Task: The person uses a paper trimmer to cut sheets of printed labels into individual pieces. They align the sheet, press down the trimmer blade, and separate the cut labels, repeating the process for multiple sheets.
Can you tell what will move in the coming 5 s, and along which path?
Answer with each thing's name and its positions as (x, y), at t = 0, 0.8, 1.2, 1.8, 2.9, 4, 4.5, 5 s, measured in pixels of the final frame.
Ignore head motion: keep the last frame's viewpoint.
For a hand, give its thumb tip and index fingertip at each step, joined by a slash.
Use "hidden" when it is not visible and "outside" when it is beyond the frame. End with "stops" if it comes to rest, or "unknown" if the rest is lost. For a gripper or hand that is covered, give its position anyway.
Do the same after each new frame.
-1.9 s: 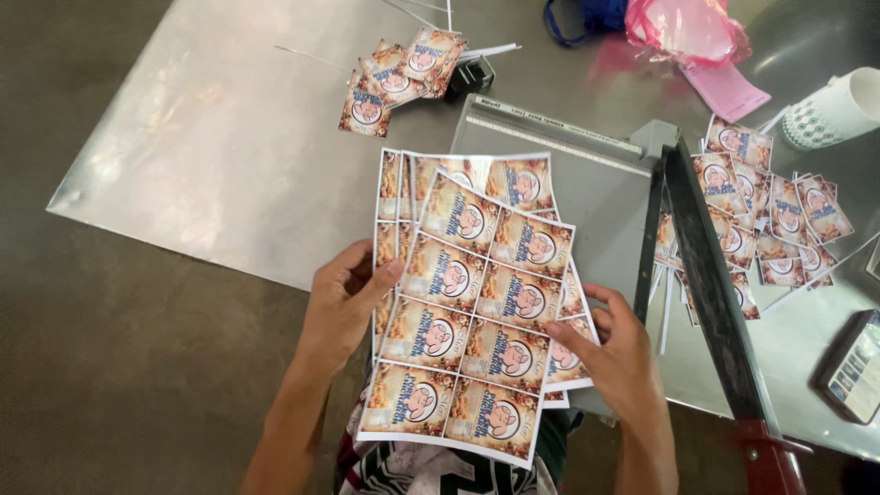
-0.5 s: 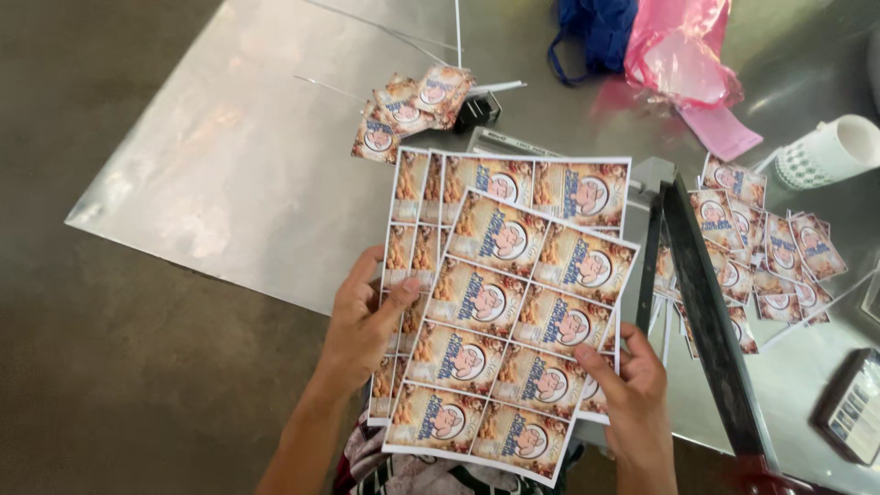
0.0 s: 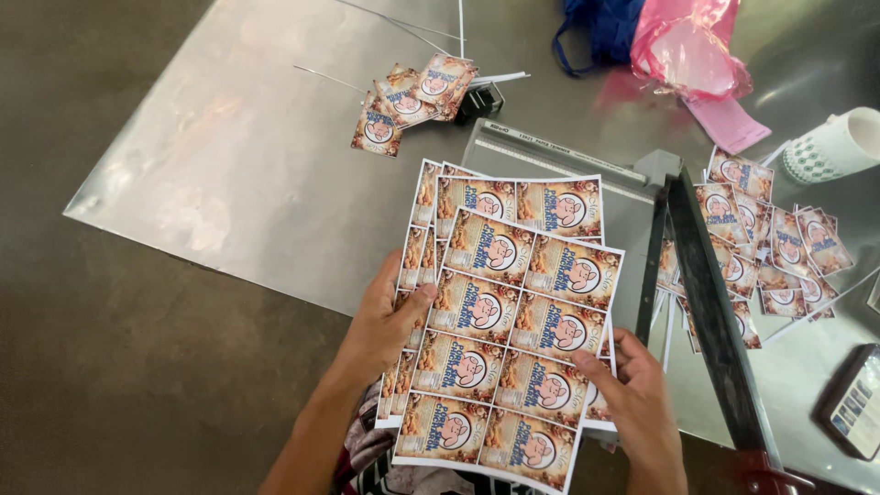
stack of printed label sheets: (502, 327) (524, 328) (532, 323) (550, 314) (623, 242) (608, 247) (618, 244) (599, 230)
left hand: (434, 284)/(432, 256) (447, 314)/(444, 278) (457, 290)/(447, 247) (549, 485)/(558, 420) (509, 236)/(504, 193) (496, 237)/(488, 227) (496, 232)/(487, 221) (487, 229)/(482, 217)
right hand: (577, 353)/(579, 332) (623, 327)/(621, 319) (591, 323)/(592, 311) (610, 322)/(623, 295) (696, 303)/(734, 278) (650, 304)/(673, 282) (649, 299)/(670, 281) (617, 294)/(630, 274)

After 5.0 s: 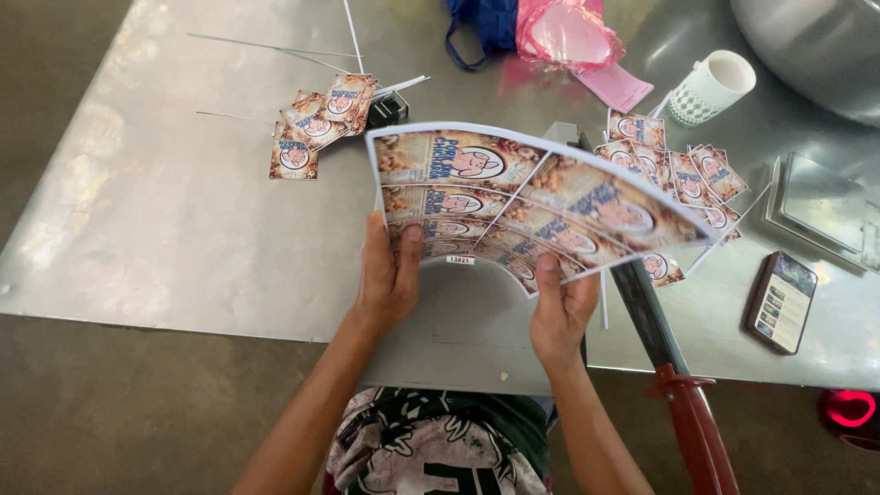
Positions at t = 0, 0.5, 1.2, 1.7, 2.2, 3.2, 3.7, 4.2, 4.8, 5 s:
stack of printed label sheets: (516, 203) (498, 211) (493, 268) (516, 254) (527, 251) stops
trimmer blade arm with red handle: (649, 319) (649, 319) (649, 319) (649, 319) (649, 319) (645, 329) (633, 331) (625, 333) (619, 333) (617, 335)
left hand: (415, 227)/(409, 216) (406, 215)/(392, 220) (492, 213)/(493, 205) (511, 197)/(544, 189) (520, 198)/(552, 189) (514, 198)/(549, 191) (516, 200)/(547, 192) stops
right hand: (547, 258)/(555, 237) (529, 277)/(530, 250) (656, 384)/(647, 377) (618, 307)/(621, 287) (750, 492)/(730, 421) outside/(697, 435) (648, 478)/(677, 433) (639, 469)/(665, 430) (630, 468)/(662, 426) (630, 467)/(660, 427)

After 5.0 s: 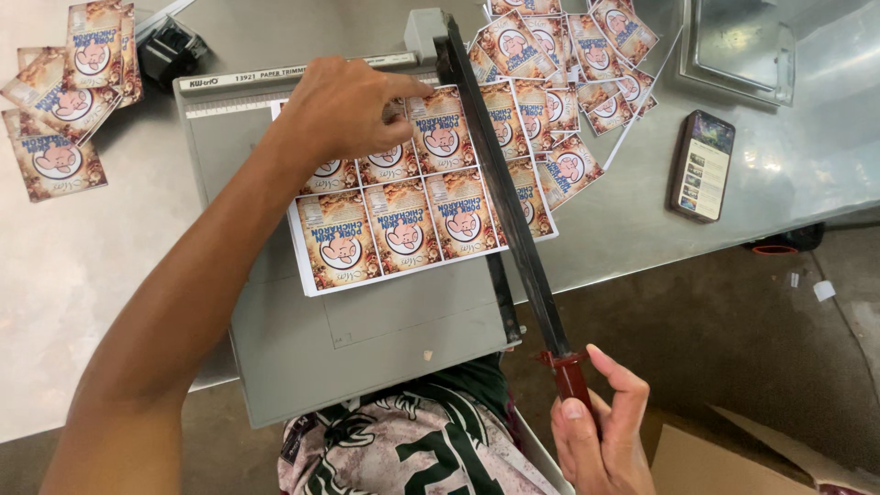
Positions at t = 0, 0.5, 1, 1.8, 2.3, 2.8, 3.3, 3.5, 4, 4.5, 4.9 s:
stack of printed label sheets: (418, 179) (418, 181) (409, 185) (405, 185) (380, 185) (380, 186) (388, 220) (398, 219) (430, 201) (441, 197) (448, 194)
trimmer blade arm with red handle: (535, 278) (532, 279) (529, 279) (519, 271) (508, 254) (582, 284) (572, 281) stops
left hand: (397, 123)/(423, 92) (389, 124)/(418, 94) (475, 227)/(466, 159) (468, 229)/(460, 161) (470, 228)/(463, 159) (473, 232)/(464, 164) (480, 261)/(473, 191) (489, 261)/(475, 189) (491, 239)/(475, 185) (473, 242)/(456, 172) (473, 239)/(457, 168)
right hand: (567, 401)/(594, 345) (565, 406)/(588, 346) (562, 403)/(585, 345) (555, 400)/(575, 349) (533, 385)/(551, 343) (717, 401)/(673, 338) (502, 201)/(498, 201) (488, 189)/(487, 196) (514, 169)/(510, 178) (529, 163)/(521, 175) (554, 176)/(558, 183)

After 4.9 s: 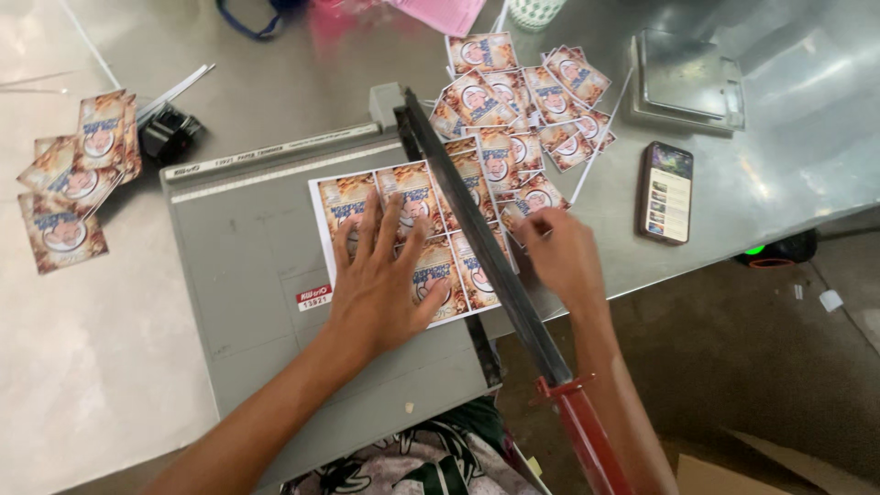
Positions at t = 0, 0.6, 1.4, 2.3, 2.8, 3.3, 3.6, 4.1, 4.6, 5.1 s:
stack of printed label sheets: (415, 245) (421, 243) (407, 245) (404, 234) (404, 229) (404, 229) (401, 230) (402, 230) (401, 227) (374, 235)
trimmer blade arm with red handle: (529, 327) (529, 327) (529, 327) (529, 327) (529, 327) (529, 327) (529, 327) (515, 320) (487, 312) (471, 296)
cut strip of two labels: (484, 203) (489, 197) (546, 215) (527, 219) stops
left hand: (443, 285)/(421, 221) (449, 283)/(425, 218) (440, 281)/(417, 218) (438, 270)/(408, 206) (438, 268)/(409, 203) stops
right hand: (519, 217)/(525, 221) (497, 209)/(504, 210) (534, 228)/(533, 235) (484, 211)/(477, 239) (483, 213)/(479, 233) (481, 212)/(475, 231) (484, 206)/(483, 219) (584, 458)/(578, 370) (528, 435)/(537, 389) (509, 416)/(519, 373)

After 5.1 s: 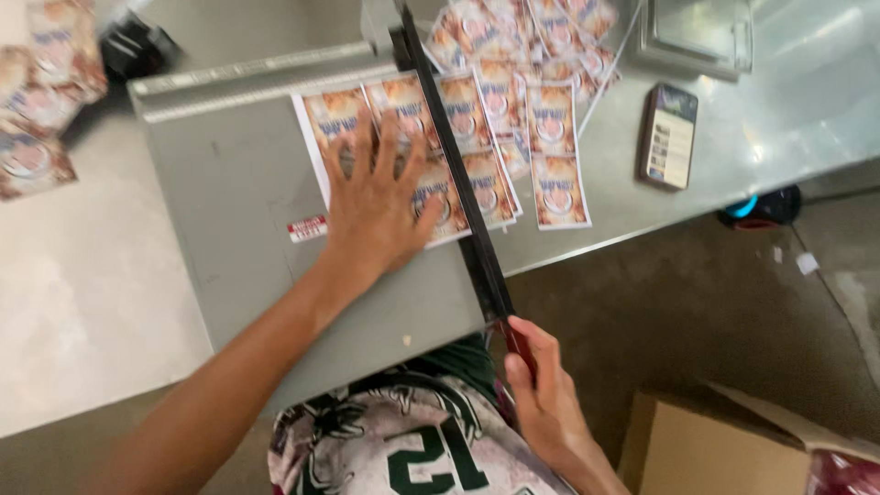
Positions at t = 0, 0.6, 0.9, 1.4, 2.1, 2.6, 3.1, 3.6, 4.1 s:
stack of printed label sheets: (382, 165) (389, 185) (391, 179) (392, 179) (390, 176) (404, 196) (439, 168) (437, 159) (439, 155)
trimmer blade arm with red handle: (480, 234) (539, 242) stops
cut strip of two labels: (480, 148) (480, 148) (481, 140) (485, 136) (502, 124) (490, 115) stops
left hand: (441, 201)/(421, 135) (442, 213)/(421, 149) (444, 213)/(424, 148) (445, 213)/(424, 146) (445, 210)/(424, 147) (457, 223)/(433, 156) (438, 203)/(412, 137) (439, 199)/(410, 134) (438, 193)/(414, 129)
right hand: (515, 351)/(525, 310) (491, 187)/(487, 180) (494, 135)/(497, 142) (486, 153)/(512, 165) (511, 151)/(513, 160) (457, 177)/(466, 182) (482, 138)/(479, 161) (482, 126)/(480, 154) (481, 124)/(479, 154)

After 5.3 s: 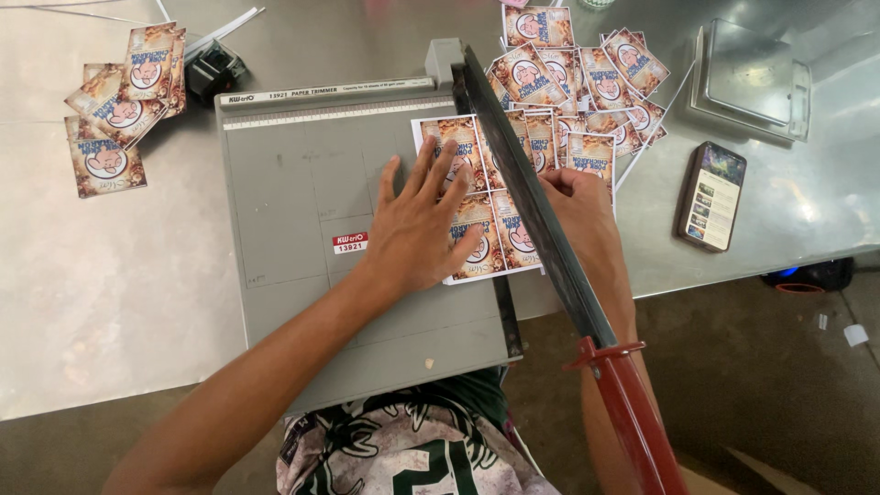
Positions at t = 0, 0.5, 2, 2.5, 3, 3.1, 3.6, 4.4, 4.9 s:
stack of printed label sheets: (484, 195) (485, 196) (454, 192) (461, 199) (454, 225) (452, 230) (447, 249) (446, 371) (455, 364)
trimmer blade arm with red handle: (577, 292) (577, 292) (519, 277) (532, 289) (580, 312) stops
left hand: (476, 231)/(464, 169) (480, 231)/(465, 171) (475, 230)/(463, 166) (476, 228)/(464, 163) (479, 252)/(460, 190) (479, 262)/(454, 200) (467, 290)/(442, 223) (459, 347)/(454, 354) (432, 335)/(452, 356)
right hand: (527, 172)/(520, 203) (545, 173)/(545, 184) (545, 401)/(559, 368) (596, 411)/(590, 353) (516, 277)/(521, 259) (509, 274)/(514, 255) (501, 297)/(509, 280) (527, 307)/(527, 292) (500, 328)/(495, 329)

